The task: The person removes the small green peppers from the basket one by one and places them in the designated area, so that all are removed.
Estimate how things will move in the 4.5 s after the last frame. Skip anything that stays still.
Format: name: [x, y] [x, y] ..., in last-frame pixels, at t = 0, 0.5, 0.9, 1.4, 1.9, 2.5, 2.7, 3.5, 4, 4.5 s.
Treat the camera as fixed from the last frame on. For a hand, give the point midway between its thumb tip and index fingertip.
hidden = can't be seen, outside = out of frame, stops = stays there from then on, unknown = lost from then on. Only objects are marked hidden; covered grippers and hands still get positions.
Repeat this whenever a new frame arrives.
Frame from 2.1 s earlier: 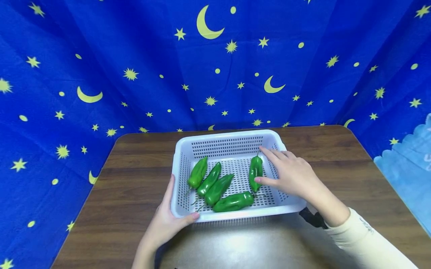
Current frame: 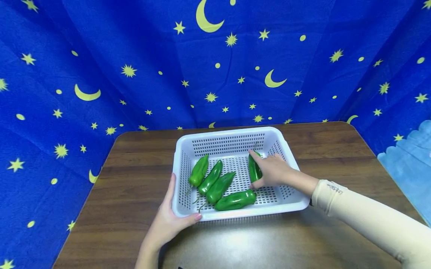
small green pepper: [255, 169] [258, 159] [266, 153] [290, 143] [320, 149] [337, 161] [338, 164] [343, 170] stops
right hand: [248, 168] [250, 158] [258, 151] [285, 141] [315, 148] [332, 157] [332, 162] [336, 167] [345, 160] [317, 131]

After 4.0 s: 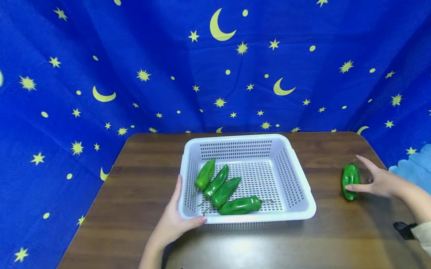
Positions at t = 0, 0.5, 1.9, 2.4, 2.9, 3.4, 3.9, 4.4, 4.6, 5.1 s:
small light green pepper: [205, 174] [205, 174] [205, 174] [205, 174] [206, 175] [206, 175] [206, 174] [207, 170] [209, 168] [234, 158]
right hand: [353, 170] [324, 140] [209, 164] [203, 169] [199, 172] [200, 176] [202, 175] [205, 170] [207, 167] [231, 158]

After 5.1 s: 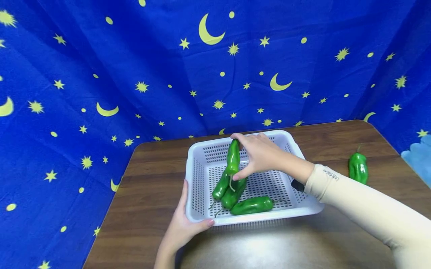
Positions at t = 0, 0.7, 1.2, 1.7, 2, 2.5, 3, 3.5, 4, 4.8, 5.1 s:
small light green pepper: [233, 158] [277, 147] [310, 143] [335, 154] [333, 164] [329, 170] [331, 170] [323, 165] stops
right hand: [231, 158] [273, 146] [307, 144] [333, 154] [332, 164] [328, 169] [326, 167] [309, 142] [262, 139] [222, 162] [218, 170]

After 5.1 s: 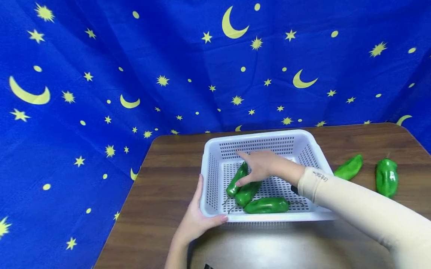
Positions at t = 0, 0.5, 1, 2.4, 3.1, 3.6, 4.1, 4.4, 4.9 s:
small green pepper: [236, 180] [236, 180] [234, 184] [234, 184] [235, 183] [237, 182] [243, 171] [253, 164] [280, 155]
right hand: [234, 167] [234, 173] [232, 176] [232, 183] [233, 186] [233, 182] [237, 172] [247, 164] [273, 154]

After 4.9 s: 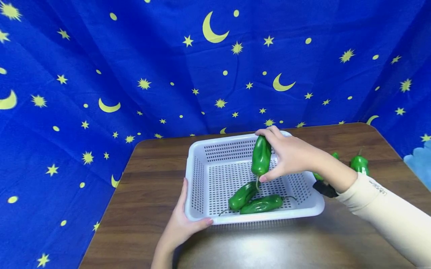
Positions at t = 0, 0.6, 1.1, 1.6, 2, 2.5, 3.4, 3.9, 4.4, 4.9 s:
small green pepper: [261, 156] [308, 158] [350, 173] [347, 195] [340, 196] [338, 194] [340, 196] [338, 199] stops
right hand: [255, 155] [291, 156] [335, 173] [334, 193] [328, 196] [328, 194] [330, 192] [324, 158] [288, 141] [255, 147]

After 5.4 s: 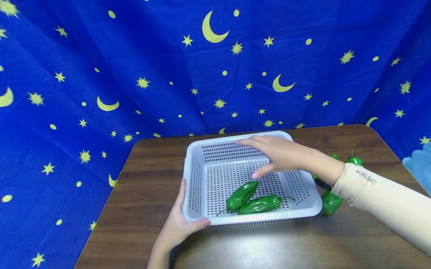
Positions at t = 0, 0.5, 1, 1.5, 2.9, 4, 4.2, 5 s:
small green pepper: [241, 196] [241, 196] [241, 196] [238, 198] [235, 173] [275, 143] [286, 142] [340, 151]
right hand: [241, 160] [230, 180] [230, 193] [233, 198] [230, 174] [270, 143] [280, 142] [333, 146]

